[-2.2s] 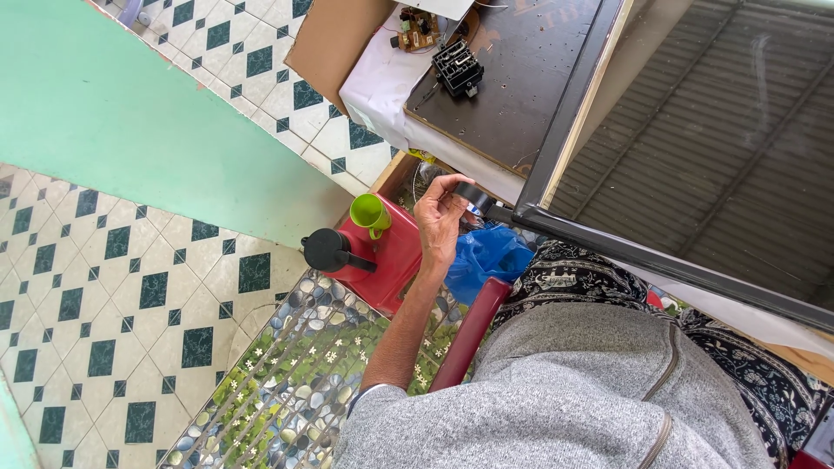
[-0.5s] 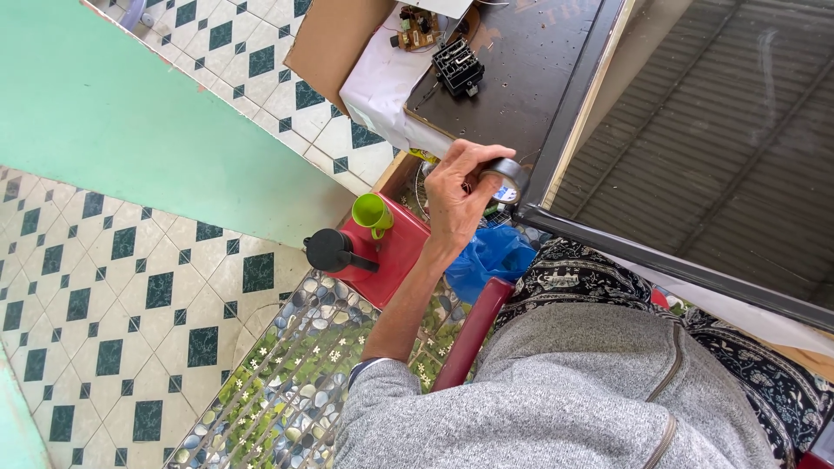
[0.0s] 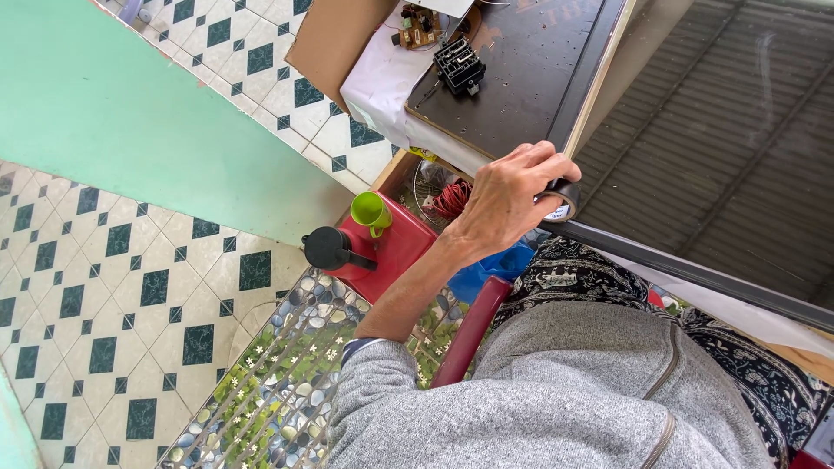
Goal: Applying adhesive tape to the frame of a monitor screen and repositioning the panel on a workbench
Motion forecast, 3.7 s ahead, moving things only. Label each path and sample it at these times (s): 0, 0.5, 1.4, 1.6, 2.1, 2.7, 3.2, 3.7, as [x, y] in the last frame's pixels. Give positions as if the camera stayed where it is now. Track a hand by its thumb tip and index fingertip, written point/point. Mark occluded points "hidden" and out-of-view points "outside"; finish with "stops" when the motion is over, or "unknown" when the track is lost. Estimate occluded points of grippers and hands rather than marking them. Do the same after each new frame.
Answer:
black adhesive tape roll: [558, 201] [556, 206] [549, 205] [555, 208] [566, 215] [573, 218] [588, 227] [595, 219]
left hand: [561, 190]/[573, 180] [549, 208]/[567, 165] [527, 208]/[525, 193] [525, 208]/[524, 197] [526, 209]/[531, 199] [523, 213]/[526, 203] [522, 215]/[527, 205] [548, 215]/[561, 194]

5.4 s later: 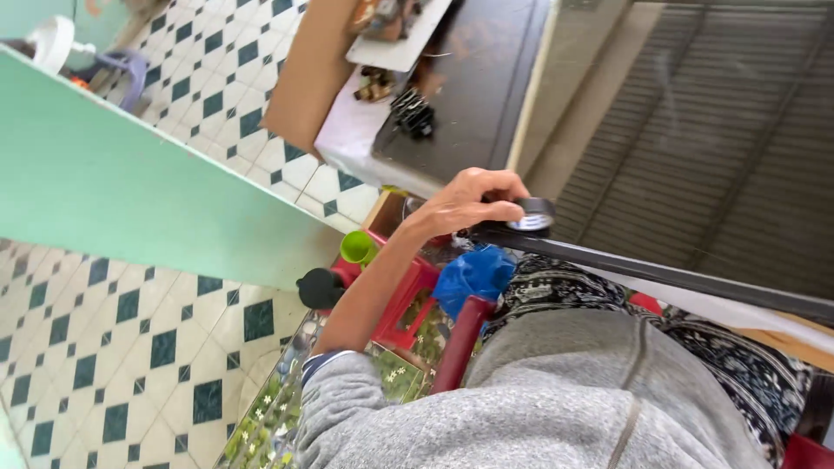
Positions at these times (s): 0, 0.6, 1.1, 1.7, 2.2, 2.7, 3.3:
black adhesive tape roll: [530, 215] [507, 222] [502, 224] [497, 224] [500, 227] [500, 228] [485, 179]
small silver knife: hidden [514, 279] [505, 262] [503, 262] [503, 261] [506, 262] [568, 292]
left hand: [526, 217]/[524, 209] [505, 208]/[500, 218] [494, 212]/[495, 218] [489, 213]/[491, 219] [492, 218]/[492, 220] [491, 219]/[493, 222] [466, 182]/[475, 183]
right hand: [775, 339]/[759, 324] [525, 296]/[517, 309] [517, 281]/[505, 292] [514, 285]/[504, 289] [513, 283]/[500, 287] [515, 281]/[504, 286] [582, 316]/[566, 319]

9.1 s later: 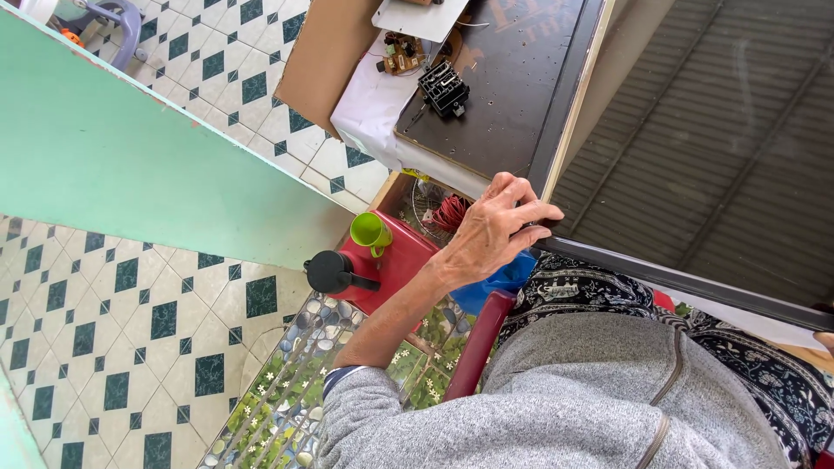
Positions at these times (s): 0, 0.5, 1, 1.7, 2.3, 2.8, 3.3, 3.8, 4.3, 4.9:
black-framed monitor panel: [717, 124] [717, 124] [741, 106] outside outside outside outside outside outside [830, 47]
left hand: [550, 228]/[553, 224] [513, 247]/[514, 224] [519, 246]/[531, 235] [538, 249]/[560, 234] [543, 255]/[550, 228] [540, 234]/[546, 228] [540, 232]/[546, 229] [540, 236]/[545, 229] [537, 234]/[542, 229] [501, 204]/[503, 167]

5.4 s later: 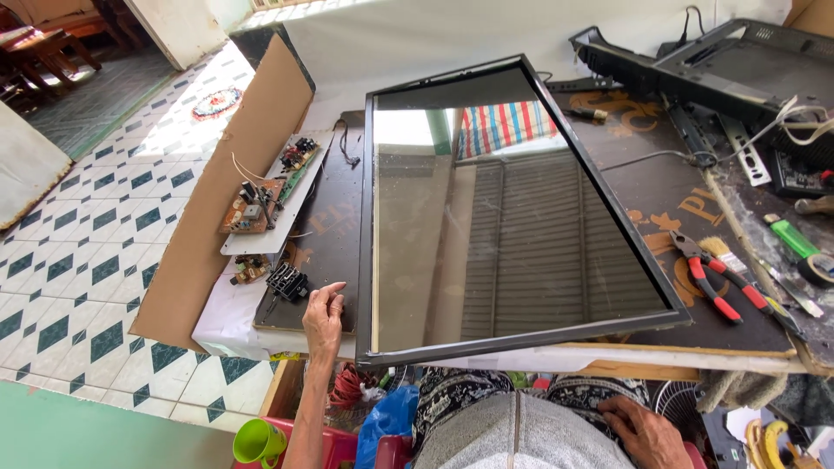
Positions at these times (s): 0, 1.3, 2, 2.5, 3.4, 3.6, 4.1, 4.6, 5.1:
left hand: [340, 295]/[342, 282] [344, 275]/[338, 287] [344, 276]/[337, 283] [340, 277]/[336, 282] [334, 285]/[333, 286] [333, 285]/[333, 285] [333, 284]/[333, 284] [345, 297]/[350, 291] [362, 308]/[356, 288]
right hand: [606, 413]/[600, 409] [598, 406]/[597, 408] [595, 396]/[597, 398] [594, 396]/[598, 396] [597, 396]/[600, 398] [595, 396]/[599, 397] [596, 406]/[596, 398] [744, 330]/[737, 318] [691, 324]/[687, 330]

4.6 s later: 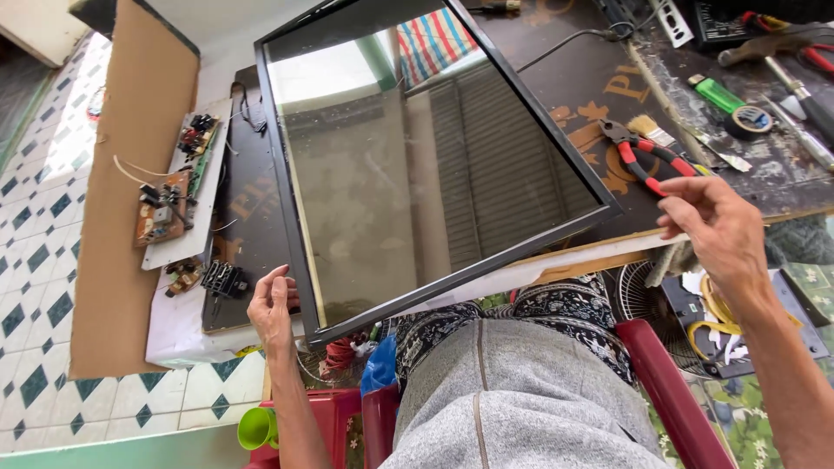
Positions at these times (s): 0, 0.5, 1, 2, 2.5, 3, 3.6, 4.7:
left hand: [280, 277]/[286, 269] [299, 284]/[290, 265] [298, 285]/[289, 265] [309, 323]/[293, 301] [321, 342]/[298, 323] [330, 343]/[315, 327] [331, 343]/[324, 326] [336, 338]/[329, 329]
right hand: [668, 206]/[661, 194] [624, 211]/[622, 217] [622, 209]/[621, 217] [605, 195]/[601, 188] [602, 197]/[599, 187] [600, 198]/[594, 175] stops

